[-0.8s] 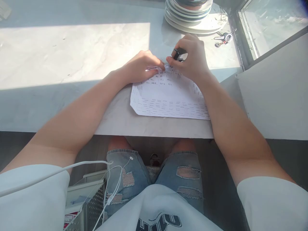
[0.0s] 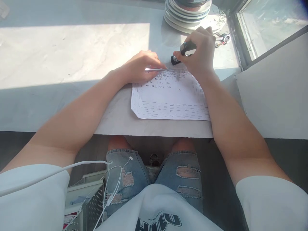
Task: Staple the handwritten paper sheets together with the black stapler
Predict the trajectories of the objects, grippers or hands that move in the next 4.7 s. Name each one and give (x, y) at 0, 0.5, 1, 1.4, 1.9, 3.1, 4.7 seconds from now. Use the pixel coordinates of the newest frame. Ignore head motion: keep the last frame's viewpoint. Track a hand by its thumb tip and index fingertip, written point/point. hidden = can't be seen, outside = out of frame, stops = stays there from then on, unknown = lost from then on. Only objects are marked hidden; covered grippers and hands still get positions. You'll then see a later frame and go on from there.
black stapler: (184, 51) (180, 56) (180, 57) (180, 59) (178, 62) (179, 65) (176, 69)
left hand: (160, 75)/(168, 72) (162, 68)/(167, 69) (161, 68)/(165, 69) (161, 68)/(165, 69) (159, 68)/(165, 69) (155, 67)/(164, 67) (149, 66)/(160, 68)
right hand: (174, 55)/(184, 51) (163, 65)/(174, 58) (165, 65)/(175, 59) (169, 65)/(176, 61) (168, 68)/(174, 63) (164, 79)/(171, 71) (175, 55)/(173, 70)

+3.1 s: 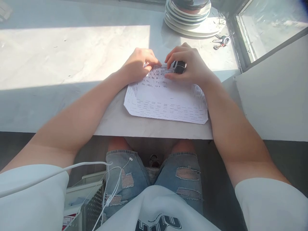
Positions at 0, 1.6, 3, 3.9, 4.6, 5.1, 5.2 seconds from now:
black stapler: (179, 67) (176, 71) (177, 62) (190, 67) (184, 64) (178, 62) (178, 62)
handwritten paper sheets: (166, 96) (167, 99) (167, 100) (181, 91) (174, 91) (169, 88) (169, 88)
left hand: (155, 69)/(164, 69) (149, 68)/(160, 70) (149, 70)/(160, 70) (150, 62)/(158, 64) (147, 58)/(156, 59) (130, 45)/(135, 43) (129, 45)/(133, 42)
right hand: (163, 81)/(170, 72) (175, 57)/(173, 72) (201, 22)/(180, 53) (194, 42)/(192, 63) (178, 72)/(181, 57) (173, 69)/(177, 54) (172, 68)/(176, 52)

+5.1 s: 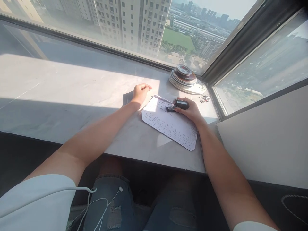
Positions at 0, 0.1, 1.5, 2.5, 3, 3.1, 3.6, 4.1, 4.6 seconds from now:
black stapler: (179, 106) (178, 106) (171, 105) (174, 105) (170, 105) (167, 105) (153, 100) (149, 99) (159, 108)
handwritten paper sheets: (170, 122) (170, 122) (166, 123) (168, 122) (166, 122) (164, 123) (151, 119) (151, 118) (157, 127)
left hand: (147, 90)/(151, 89) (147, 90)/(150, 89) (147, 89)/(151, 90) (146, 89)/(149, 89) (140, 84)/(142, 84) (135, 79)/(136, 82) (127, 76)/(128, 81) stops
right hand: (175, 110)/(178, 100) (174, 109)/(177, 99) (168, 110)/(170, 105) (172, 109)/(171, 99) (168, 110)/(165, 97) (165, 110)/(162, 97) (152, 106)/(150, 96) (149, 106)/(142, 93) (159, 114)/(154, 104)

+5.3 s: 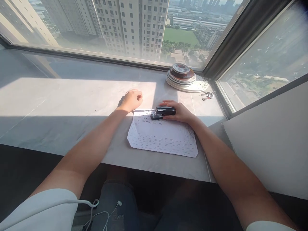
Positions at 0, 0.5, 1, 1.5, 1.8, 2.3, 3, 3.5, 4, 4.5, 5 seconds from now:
black stapler: (164, 113) (164, 112) (166, 112) (166, 112) (168, 107) (168, 104) (167, 109) stops
left hand: (138, 98)/(141, 101) (143, 98)/(141, 99) (146, 94)/(138, 98) (157, 101)/(152, 107) (155, 94)/(152, 104) (157, 99)/(153, 103) (156, 97)/(152, 104) (156, 96)/(152, 105) (155, 93)/(153, 104) (154, 92)/(152, 103) (148, 84)/(153, 100)
right hand: (163, 119)/(161, 111) (163, 119)/(163, 108) (172, 102)/(173, 110) (166, 116)/(170, 112) (164, 115)/(173, 109) (163, 111)/(171, 106) (172, 105)/(173, 109) (172, 100)/(173, 106) (173, 101)/(172, 106) (179, 112)/(171, 104) (180, 117)/(171, 99)

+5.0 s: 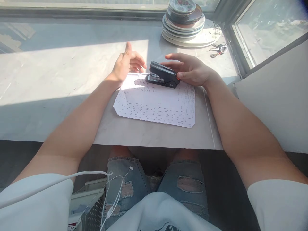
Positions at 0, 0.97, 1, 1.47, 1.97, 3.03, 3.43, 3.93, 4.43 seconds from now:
black stapler: (163, 75) (162, 73) (161, 73) (166, 61) (157, 64) (164, 65) (159, 80) stops
left hand: (130, 35)/(144, 64) (139, 43)/(145, 68) (139, 43)/(145, 67) (139, 43)/(142, 54) (134, 33)/(146, 58) (145, 64)/(146, 62) (149, 67)/(150, 67) (151, 68)/(150, 64) (150, 66)/(150, 62)
right hand: (179, 81)/(167, 57) (162, 85)/(160, 74) (161, 85)/(160, 74) (163, 69)/(163, 60) (158, 73)/(152, 61) (165, 74)/(160, 62) (161, 84)/(158, 75) (156, 82)/(150, 71) (157, 83)/(151, 73)

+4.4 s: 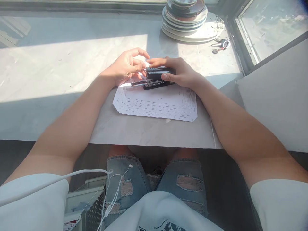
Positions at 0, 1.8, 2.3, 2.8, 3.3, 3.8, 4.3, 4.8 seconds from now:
short strip of staples: hidden (165, 52) (178, 54) (189, 57) (198, 58) stops
thin strip of staples: hidden (127, 58) hidden hidden hidden hidden hidden (127, 43)
left hand: (149, 62)/(149, 58) (133, 57)/(135, 54) (126, 60)/(132, 59) (130, 59)/(124, 53) (146, 65)/(145, 58) (126, 61)/(130, 59) (122, 49)/(133, 43) (128, 49)/(136, 44)
right hand: (157, 80)/(151, 70) (171, 49)/(168, 61) (179, 60)/(184, 64) (186, 43)/(182, 57) (161, 86)/(159, 77) (162, 82)/(163, 73) stops

